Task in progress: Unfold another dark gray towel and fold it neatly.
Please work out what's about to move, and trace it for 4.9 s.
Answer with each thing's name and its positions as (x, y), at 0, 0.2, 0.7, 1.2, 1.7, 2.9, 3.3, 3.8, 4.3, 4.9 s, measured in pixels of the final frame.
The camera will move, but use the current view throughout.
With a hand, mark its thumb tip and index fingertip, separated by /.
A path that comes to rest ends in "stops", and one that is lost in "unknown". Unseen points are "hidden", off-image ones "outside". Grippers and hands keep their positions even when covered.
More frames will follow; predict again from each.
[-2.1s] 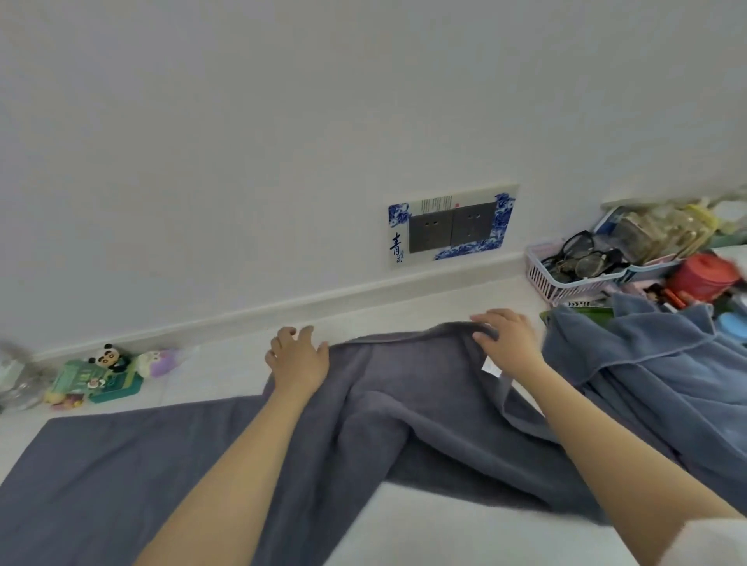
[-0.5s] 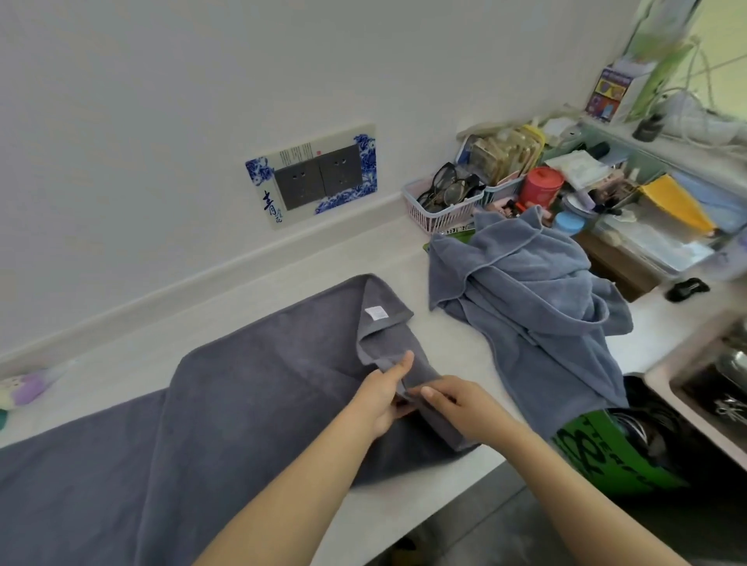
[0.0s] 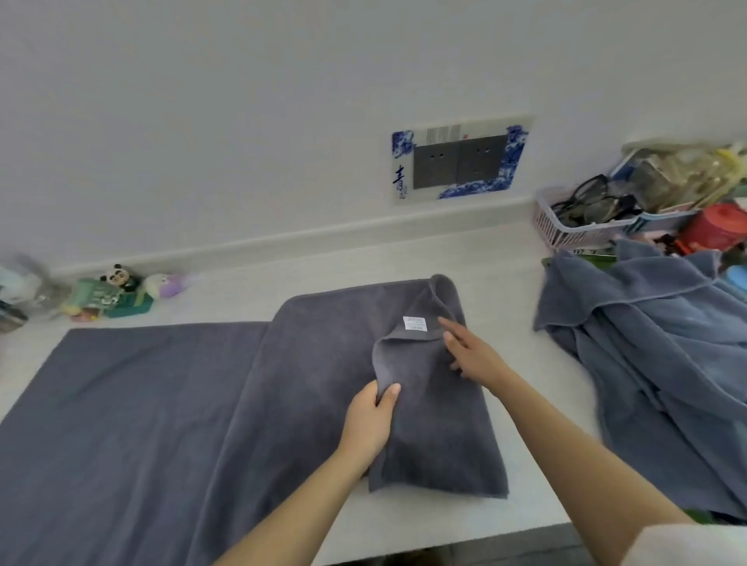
dark gray towel: (274, 414) (246, 428) (175, 462) (81, 456) (100, 449) (101, 447) (141, 422) (191, 395) (201, 399) (205, 395)
left hand: (394, 381)/(403, 389) (366, 406)/(365, 405) (91, 449)/(136, 435) outside outside outside (17, 491)/(22, 480) (135, 448)/(116, 417) (206, 420)/(202, 394) (195, 416)/(199, 393)
right hand: (445, 331)/(437, 315) (397, 328)/(392, 330) (225, 284)/(212, 282) (47, 341)/(31, 324) (48, 359)/(60, 350) (26, 401)/(31, 380) (120, 454)/(139, 413) (246, 378)/(264, 360) (336, 386)/(333, 386) (374, 402)/(381, 405)

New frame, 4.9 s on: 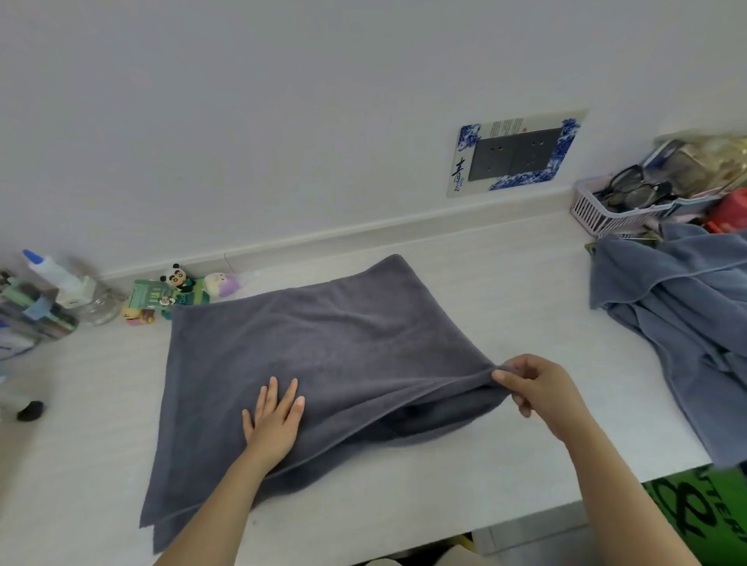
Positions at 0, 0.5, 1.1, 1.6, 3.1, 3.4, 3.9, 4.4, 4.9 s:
dark gray towel: (321, 373) (318, 383) (327, 395) (330, 398) (340, 390) (339, 386) (346, 382) (330, 386) (347, 382)
left hand: (298, 397)/(294, 376) (321, 454)/(309, 435) (314, 506)/(302, 511) (309, 483)/(300, 435) (340, 360)/(325, 347) (329, 364)/(309, 351) (347, 360)/(321, 343) (369, 348)/(355, 332) (372, 350)/(354, 332)
right hand: (493, 376)/(499, 379) (498, 404)/(499, 411) (510, 418)/(504, 427) (517, 422)/(521, 418) (459, 314)/(444, 332) (442, 318)/(443, 325) (450, 292)/(450, 310) (414, 318)/(423, 317) (477, 287)/(479, 298)

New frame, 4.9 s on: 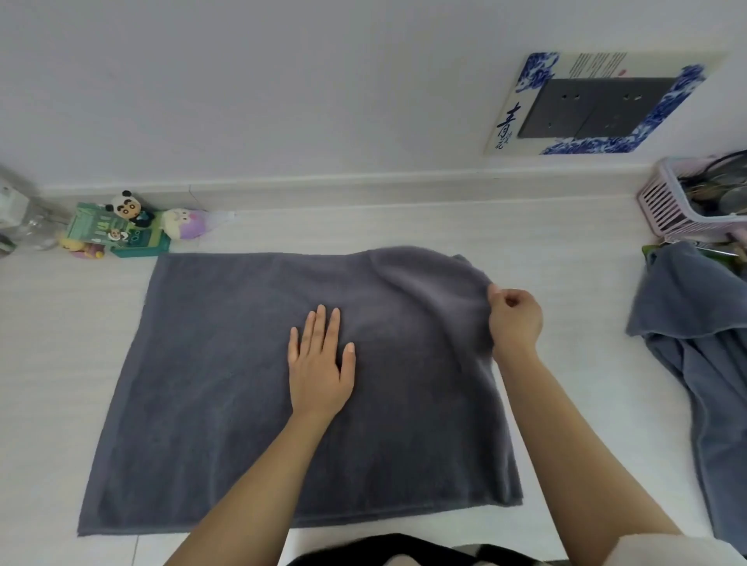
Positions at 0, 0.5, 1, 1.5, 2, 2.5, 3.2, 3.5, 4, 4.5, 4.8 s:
dark gray towel: (309, 379) (322, 374) (329, 370) (329, 370) (329, 370) (329, 370) (323, 385) (339, 414) (378, 386) (372, 380) (370, 393)
left hand: (347, 341)/(332, 311) (394, 330)/(377, 290) (414, 329)/(401, 287) (415, 310)/(400, 274) (345, 379)/(326, 348) (260, 434)/(241, 389) (168, 444)/(120, 424) (174, 399)/(170, 372) (317, 389)/(327, 366) (342, 447)/(336, 440) (303, 388)/(293, 368)
right hand: (493, 286)/(492, 300) (469, 298)/(487, 296) (455, 300)/(461, 273) (446, 311)/(457, 285) (457, 378)/(465, 352) (428, 414)/(446, 373) (325, 473)/(339, 429) (337, 457)/(346, 427) (357, 438)/(375, 438) (450, 411)/(455, 407) (467, 414)/(478, 408)

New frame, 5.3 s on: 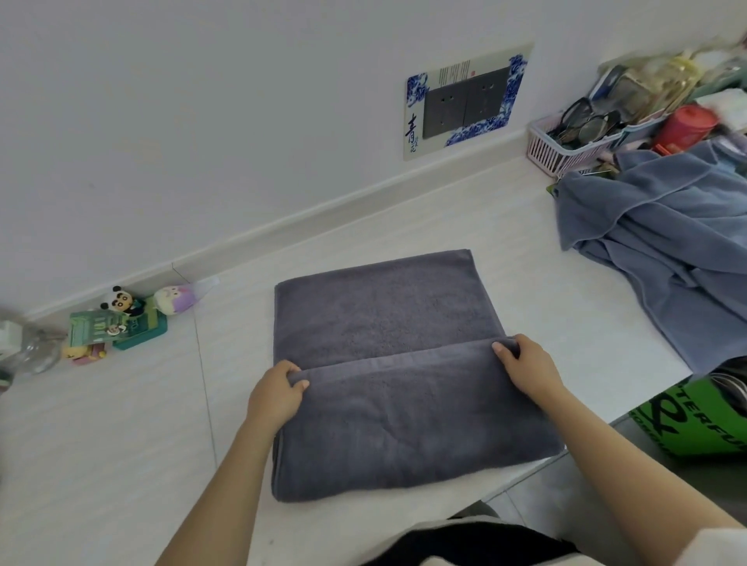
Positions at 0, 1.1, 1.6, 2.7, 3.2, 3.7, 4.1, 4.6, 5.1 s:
dark gray towel: (399, 368) (394, 368) (395, 373) (378, 374) (386, 373) (345, 286) (353, 333) (355, 342) (355, 342)
left hand: (305, 375)/(300, 374) (344, 420)/(334, 389) (359, 493)/(356, 469) (326, 329)/(313, 340) (326, 333)/(315, 337) (281, 253)/(275, 262) (317, 384)/(307, 376) (341, 327)/(330, 300) (301, 352)/(284, 333)
right hand: (498, 341)/(502, 350) (471, 384)/(472, 348) (460, 470)/(456, 450) (391, 323)/(404, 313) (398, 320)/(410, 313) (384, 248)/(395, 245) (413, 337)/(419, 343) (349, 326)/(346, 306) (359, 331)/(362, 309)

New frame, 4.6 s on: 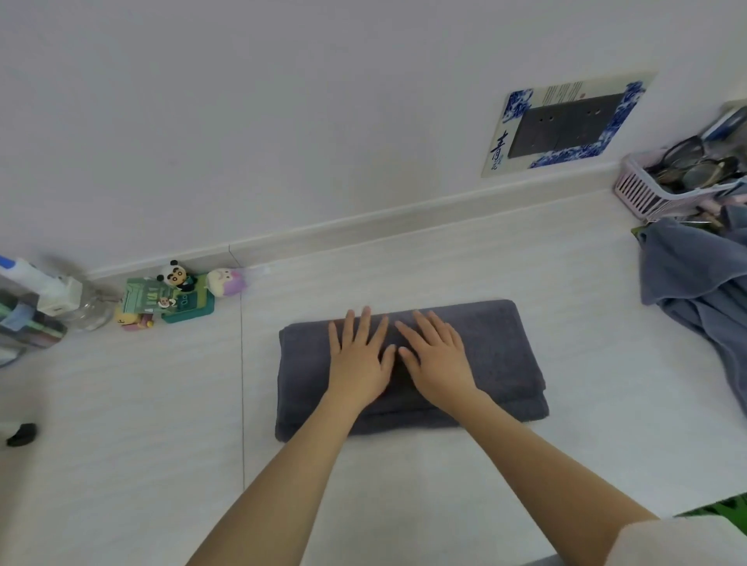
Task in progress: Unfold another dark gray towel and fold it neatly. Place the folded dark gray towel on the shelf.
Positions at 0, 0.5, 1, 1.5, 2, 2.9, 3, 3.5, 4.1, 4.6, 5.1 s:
dark gray towel: (406, 368) (406, 368) (407, 367) (454, 360) (486, 346) (487, 357) (488, 359) (418, 388) (60, 499) outside outside
left hand: (391, 346)/(383, 315) (345, 363)/(329, 338) (331, 347)/(312, 350) (427, 305)/(396, 274) (548, 346)/(531, 310) (489, 350)/(482, 316) (476, 342)/(459, 307) (394, 384)/(382, 389) (18, 522)/(27, 508) outside outside
right hand: (403, 349)/(399, 324) (409, 354)/(412, 329) (409, 343)/(405, 327) (513, 332)/(489, 327) (588, 341)/(533, 340) (534, 350)/(543, 333) (531, 351)/(537, 343) (441, 364)/(439, 378) (136, 428)/(158, 418) outside outside

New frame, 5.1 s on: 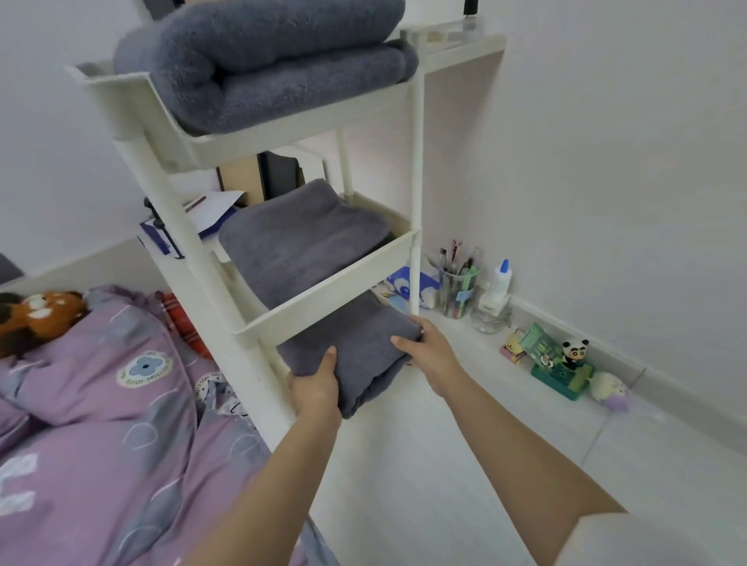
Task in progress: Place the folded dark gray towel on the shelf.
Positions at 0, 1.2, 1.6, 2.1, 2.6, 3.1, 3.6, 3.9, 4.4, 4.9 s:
dark gray towel: (348, 348) (431, 452) stops
left hand: (333, 345)/(319, 359) (483, 396)/(475, 374) outside unknown
right hand: (388, 337)/(401, 319) (505, 408)/(522, 391) outside unknown

